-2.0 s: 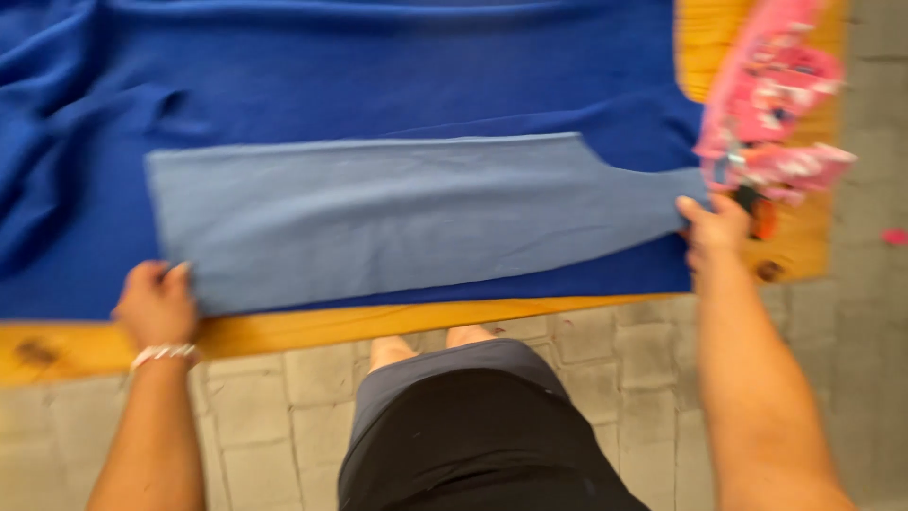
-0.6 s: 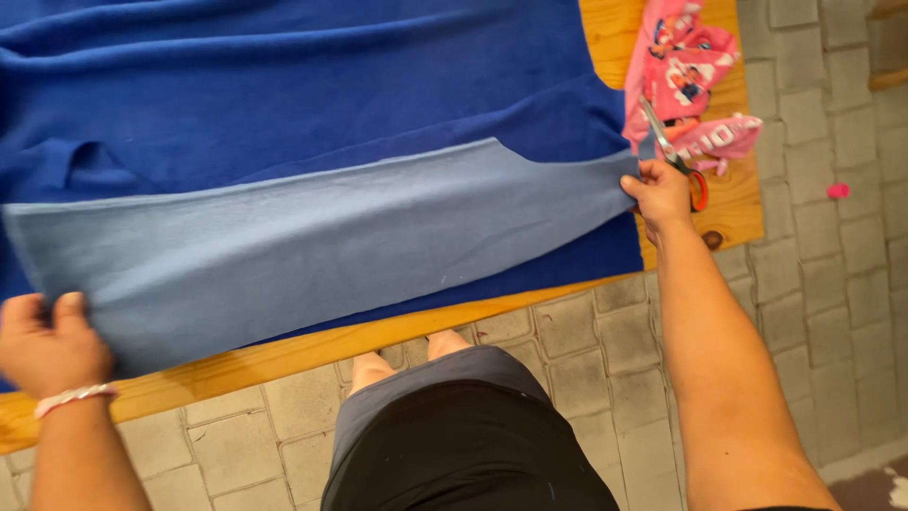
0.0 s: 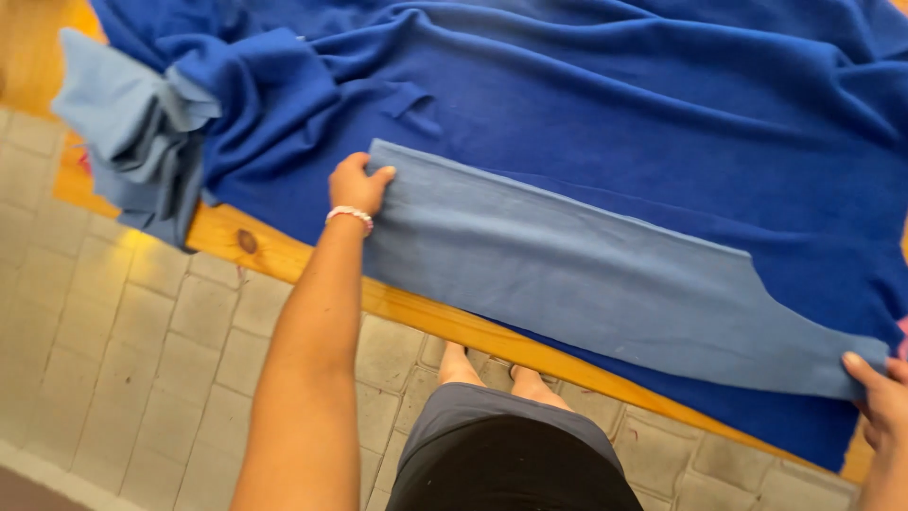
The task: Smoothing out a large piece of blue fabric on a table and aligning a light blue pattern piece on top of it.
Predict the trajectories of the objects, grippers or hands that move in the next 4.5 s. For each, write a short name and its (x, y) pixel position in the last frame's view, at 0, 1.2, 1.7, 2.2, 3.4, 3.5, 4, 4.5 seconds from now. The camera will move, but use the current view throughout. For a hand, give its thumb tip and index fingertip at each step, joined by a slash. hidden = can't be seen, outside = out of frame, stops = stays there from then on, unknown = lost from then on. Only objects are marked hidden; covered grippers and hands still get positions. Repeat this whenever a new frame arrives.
light blue fabric pattern piece: (596, 284) (585, 271) (585, 279) (581, 288) (535, 263) (539, 266) (574, 285) (575, 286)
left hand: (390, 169)/(370, 170) (379, 180)/(368, 180) (371, 189)/(366, 186) (373, 211)/(359, 214) (357, 195)/(318, 208) (355, 203)/(326, 204) (364, 209)/(338, 210) (362, 210)/(338, 217)

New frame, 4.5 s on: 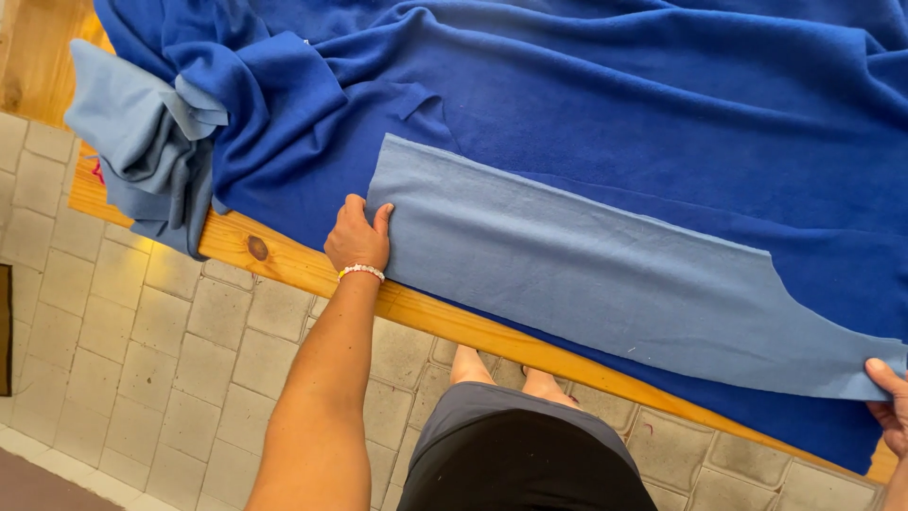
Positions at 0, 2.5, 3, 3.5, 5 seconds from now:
left hand: (387, 203)/(363, 210) (389, 190)/(374, 198) (393, 195)/(377, 202) (380, 167)/(365, 186) (397, 156)/(393, 155)

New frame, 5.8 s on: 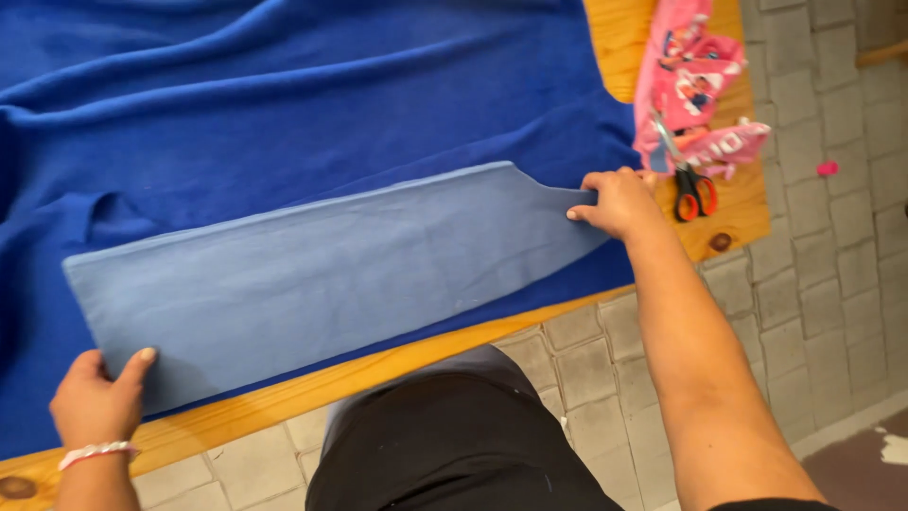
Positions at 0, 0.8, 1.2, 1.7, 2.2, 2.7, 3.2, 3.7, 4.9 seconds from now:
light blue fabric pattern piece: (362, 270) (393, 268) (432, 255) (867, 77) (708, 63) (713, 76) stops
large royal blue fabric: (284, 114) (284, 114) (284, 114) (284, 114) (284, 114) (284, 114) (310, 167) (305, 182) (316, 172)
left hand: (149, 348)/(115, 382) (219, 333)/(202, 334) (452, 313)/(445, 288) (325, 345)/(290, 314) (322, 349)/(287, 318) (195, 304)/(173, 262) (172, 281)/(162, 231) (94, 263)/(91, 254) outside
right hand: (568, 215)/(584, 196) (579, 223)/(586, 177) (514, 271)/(484, 263) (896, 107)/(885, 102) (715, 86)/(709, 69) (589, 135)/(556, 105) (623, 130)/(626, 125) (625, 151)/(626, 118) (657, 42)/(666, 26)

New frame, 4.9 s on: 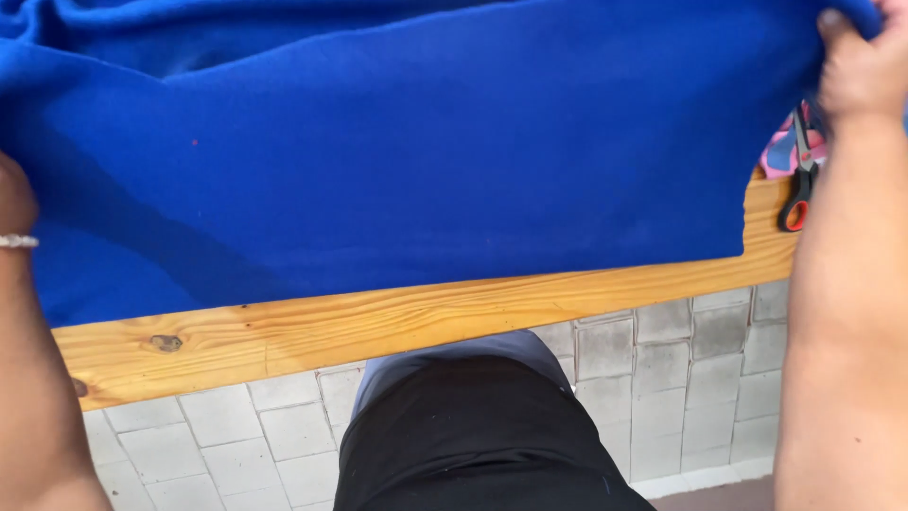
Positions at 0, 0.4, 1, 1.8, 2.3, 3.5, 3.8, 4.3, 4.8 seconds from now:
large royal blue fabric: (383, 121) (413, 117) (362, 58) (349, 112) (329, 119) (338, 105) (247, 79) (197, 90) (151, 113)
right hand: (827, 15)/outside (753, 29)/(809, 12) (713, 221)/(735, 218) (733, 233)/(752, 239) (719, 260)/(742, 252) (499, 219)/(504, 167) (351, 210)/(347, 148) (344, 199)/(337, 142) (335, 204)/(334, 147)

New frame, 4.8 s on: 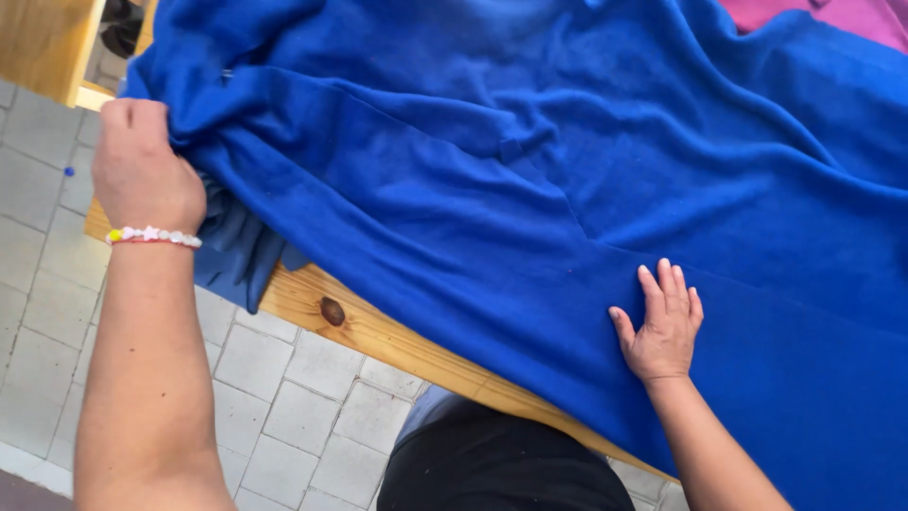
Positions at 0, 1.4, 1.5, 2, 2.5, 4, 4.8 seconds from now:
large royal blue fabric: (610, 206) (588, 209) (602, 209) (626, 230) (594, 219) (645, 297) (650, 295)
left hand: (160, 158)/(158, 121) (513, 273)/(506, 196) (539, 308)/(545, 232) (561, 350)/(558, 278) (624, 197)/(635, 151) (505, 336)/(469, 284) (452, 370)/(446, 374)
right hand: (614, 307)/(644, 270) (599, 320)/(640, 269) (598, 320)/(640, 269) (692, 397)/(734, 343) outside (768, 467)/(835, 435) (656, 490)/(660, 455)

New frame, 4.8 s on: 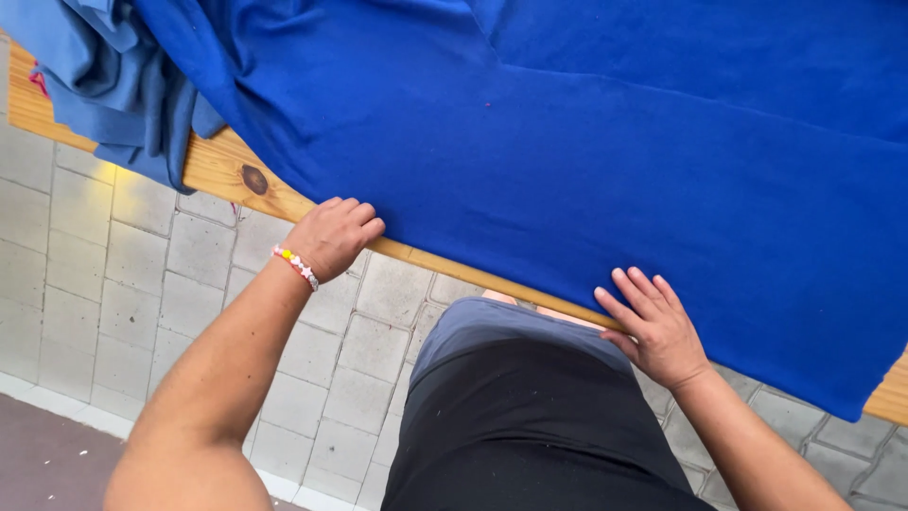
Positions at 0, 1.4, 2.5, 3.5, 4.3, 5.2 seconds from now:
large royal blue fabric: (567, 114) (605, 89) (560, 94) (542, 54) stops
left hand: (373, 230)/(367, 233) (234, 143)/(195, 124) (514, 214)/(480, 137) (889, 191)/outside outside outside
right hand: (595, 334)/(594, 294) (599, 280)/(621, 230) (736, 322)/(806, 283) (781, 360)/(855, 317) outside outside

